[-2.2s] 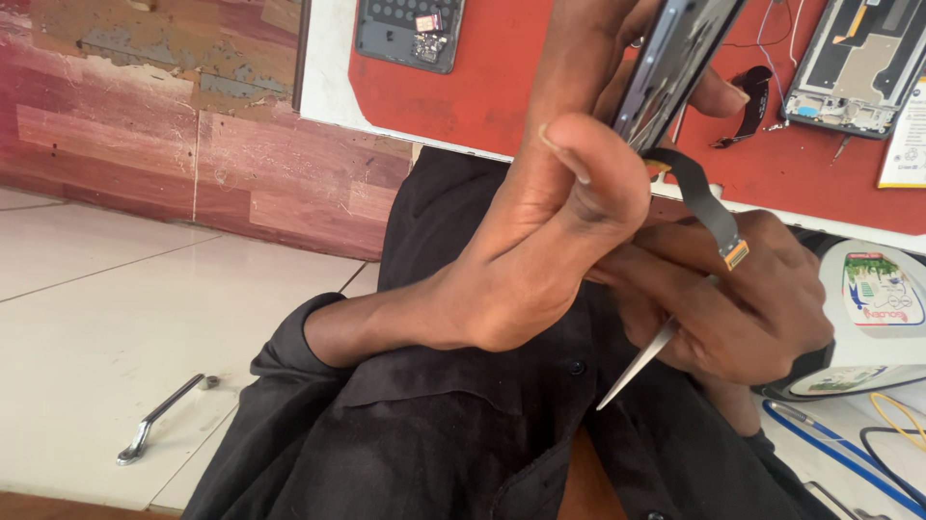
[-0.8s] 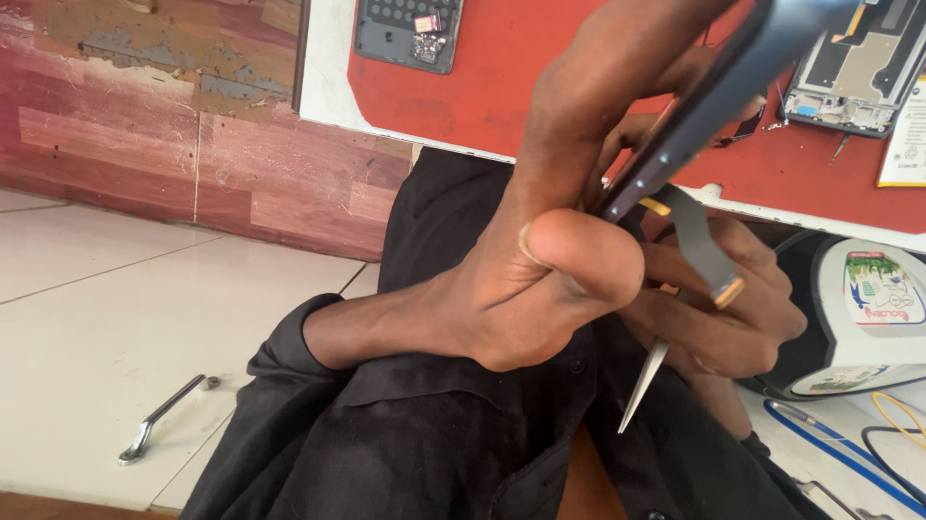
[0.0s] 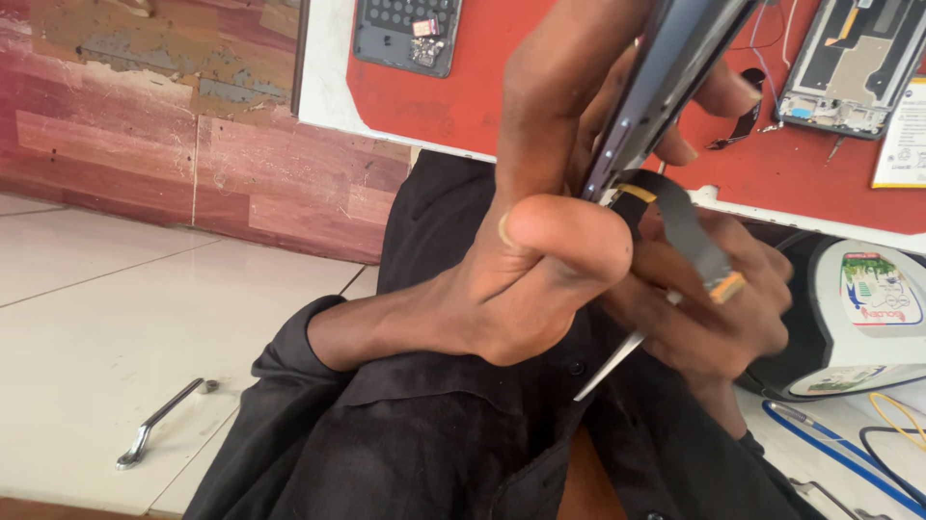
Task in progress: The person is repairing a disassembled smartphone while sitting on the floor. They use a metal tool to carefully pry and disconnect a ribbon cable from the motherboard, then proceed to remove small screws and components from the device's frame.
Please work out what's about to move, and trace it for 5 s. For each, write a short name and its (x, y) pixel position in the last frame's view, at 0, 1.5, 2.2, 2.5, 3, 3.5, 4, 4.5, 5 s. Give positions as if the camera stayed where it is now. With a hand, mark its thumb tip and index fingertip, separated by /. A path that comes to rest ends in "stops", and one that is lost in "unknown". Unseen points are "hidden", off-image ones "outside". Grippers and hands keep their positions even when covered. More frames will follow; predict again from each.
blue-edged phone frame with black ribbon cable: hidden (586, 41) (594, 37) (588, 35) (593, 39) (601, 44) (607, 46) (596, 42) (584, 38)
metal tweezers: (634, 341) (614, 261) (654, 265) (629, 280) (626, 260) (635, 269) (605, 256) (646, 281) (615, 287)
right hand: (595, 257)/(602, 256) (564, 213)/(581, 201) (558, 215)/(611, 197) (570, 225)/(578, 211) (583, 198)/(594, 189) (571, 217)/(585, 199) (595, 197)/(572, 193) (567, 221)/(591, 208) (591, 231)/(583, 198)

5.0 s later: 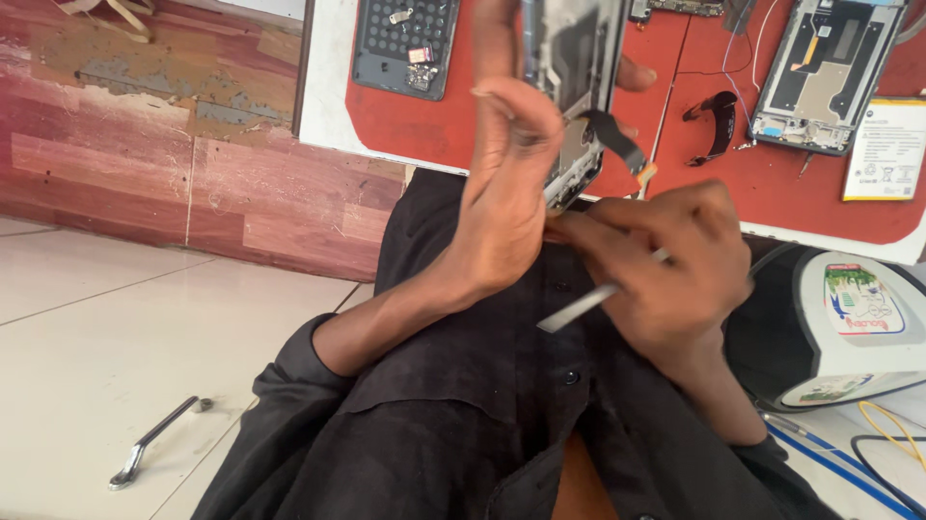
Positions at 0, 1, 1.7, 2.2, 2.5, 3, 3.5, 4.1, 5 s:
blue-edged phone frame with black ribbon cable: (573, 69) (588, 67) (565, 70) (573, 78) (573, 79) (605, 77) (631, 76) stops
metal tweezers: (605, 292) (663, 302) (857, 235) (706, 193) (632, 240) (576, 255) (593, 275) (597, 277) (588, 280)
left hand: (555, 98)/(554, 16) (558, 109)/(540, 15) (459, 37)/outside (474, 43)/(591, 2) (492, 48)/outside (541, 75)/outside (583, 120)/(571, 18) (591, 146)/(584, 35) (576, 134)/(580, 27)
right hand: (582, 240)/(574, 210) (561, 245)/(588, 222) (736, 220)/(763, 174) (698, 182)/(739, 173) (580, 228)/(602, 207) (564, 246)/(568, 215) (562, 235)/(599, 230) (565, 236)/(597, 233) (561, 249)/(587, 237)

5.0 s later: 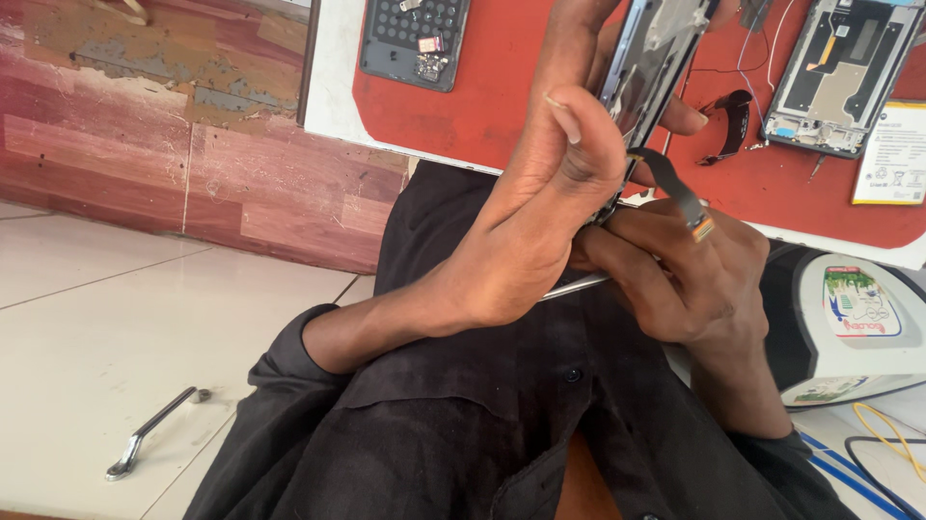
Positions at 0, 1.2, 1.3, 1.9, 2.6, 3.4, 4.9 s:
blue-edged phone frame with black ribbon cable: (654, 72) (655, 77) (656, 77) (653, 75) (629, 72) (609, 70) (614, 73)
metal tweezers: (596, 279) (646, 307) (645, 305) (598, 275) (747, 242) (709, 292) (729, 292)
left hand: (595, 129)/(599, 18) (592, 141)/(600, 27) (580, 146)/(600, 26) (566, 153)/(614, 9) (580, 84)/outside (547, 80)/outside (559, 85)/outside
right hand: (570, 247)/(597, 235) (563, 266)/(606, 243) (564, 267)/(605, 244) (589, 241)/(585, 227) (738, 241)/(769, 236) (673, 308)/(690, 280) (706, 297)/(713, 266)

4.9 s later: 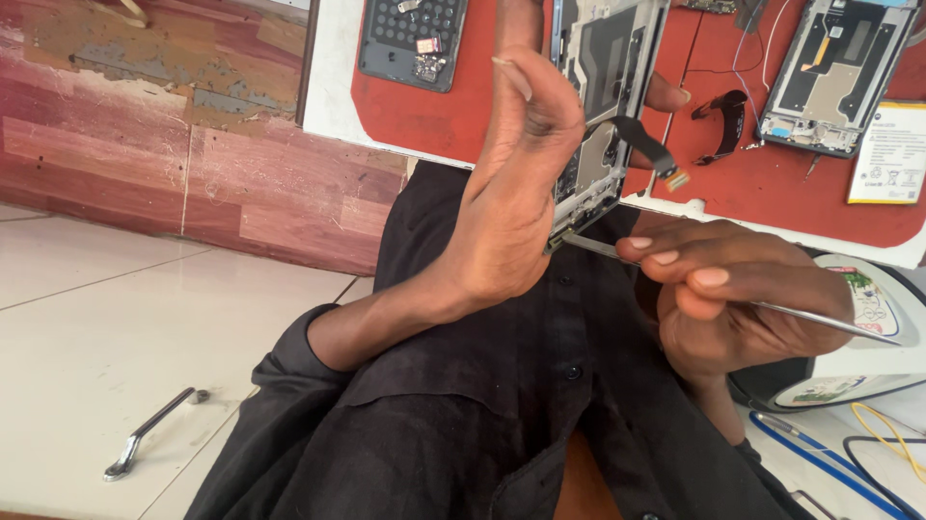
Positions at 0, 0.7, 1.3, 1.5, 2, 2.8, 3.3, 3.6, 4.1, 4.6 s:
blue-edged phone frame with black ribbon cable: (608, 75) (585, 71) (586, 73) (598, 77) (598, 77) (603, 76) (595, 77) (590, 76) (608, 75) (620, 83)
metal tweezers: (723, 290) (675, 323) (640, 326) (628, 327) (594, 309) (625, 284) (631, 278) (737, 220) (707, 202) (688, 151)
left hand: (554, 87)/outside (507, 72)/outside (519, 78)/(535, 9) (560, 114)/(545, 30) (558, 107)/(585, 63) (554, 103)/(540, 25) (528, 91)/(535, 3) (515, 69)/(547, 3) (529, 80)/outside (558, 70)/outside
right hand: (701, 295)/(707, 265) (643, 312)/(667, 293) (725, 270)/(740, 272) (589, 266)/(602, 264) (548, 268)/(560, 261) (553, 262)/(578, 231) (577, 241)/(605, 224) (764, 207)/(800, 195) (694, 194)/(729, 180) (670, 146)/(695, 134)

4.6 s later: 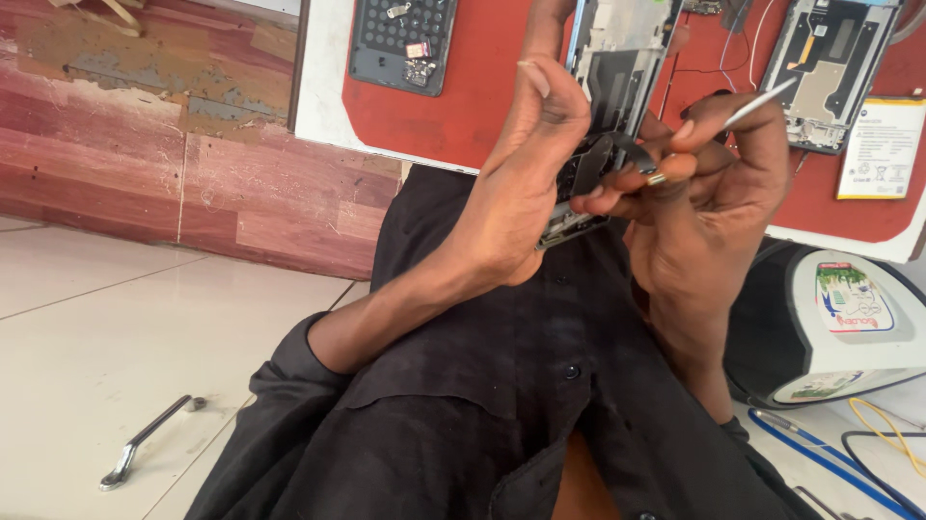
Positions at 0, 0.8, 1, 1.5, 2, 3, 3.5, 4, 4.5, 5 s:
blue-edged phone frame with black ribbon cable: (615, 84) (614, 85) (608, 86) (603, 79) (595, 78) (577, 77) (581, 75) (579, 72) (567, 67) (569, 64)
metal tweezers: (683, 150) (685, 172) (674, 165) (699, 194) (738, 232) (694, 278) (680, 273) (631, 291) (643, 262) (598, 268)
left hand: (553, 71)/outside (552, 90)/(576, 22) (552, 102)/(555, 10) (541, 99)/(572, 45) (501, 64)/outside (481, 43)/outside (517, 61)/outside (489, 57)/outside (475, 65)/outside (505, 69)/outside
right hand: (665, 146)/(689, 133) (679, 175)/(691, 164) (664, 161)/(685, 155) (694, 198)/(717, 180) (729, 231)/(778, 209) (690, 306)/(739, 268) (701, 300)/(716, 259) (560, 233)/(577, 217) (575, 196)/(572, 201) (568, 206)/(572, 209)

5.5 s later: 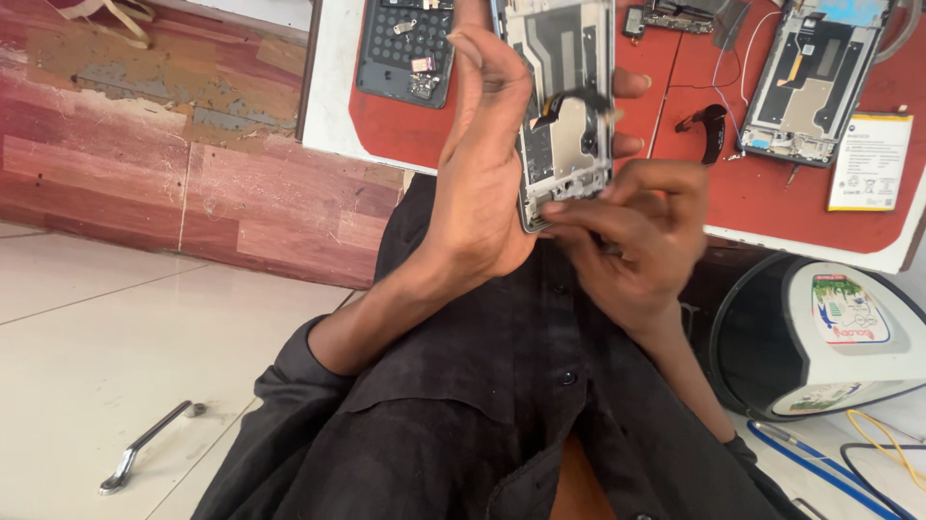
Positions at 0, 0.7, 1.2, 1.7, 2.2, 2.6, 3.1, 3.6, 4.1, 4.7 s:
blue-edged phone frame with black ribbon cable: (560, 72) (561, 36) (545, 16) (545, 22) (507, 21) (532, 34) (503, 19) (511, 17) (533, 32) (426, 19)
metal tweezers: (608, 248) (577, 205) (660, 221) (594, 179) (601, 212) (610, 200) (683, 136) (621, 2) (641, 83) (641, 83)
phone frame with blue tape and orange cable: (807, 75) (807, 75) (807, 75) (807, 75) (807, 75) (807, 75) (807, 75) (807, 75) (807, 75) (904, 52)
left hand: (463, 49)/outside (466, 17)/outside outside outside (430, 8)/outside (442, 14)/outside (415, 6)/outside outside (496, 17)/outside (371, 4)/outside
right hand: (548, 214)/(574, 200) (524, 211)/(538, 172) (551, 199)/(588, 148) (522, 208)/(546, 151) (534, 196)/(525, 167) (537, 191)/(547, 164) (618, 146)/(615, 89) (577, 48)/outside (867, 84)/outside outside

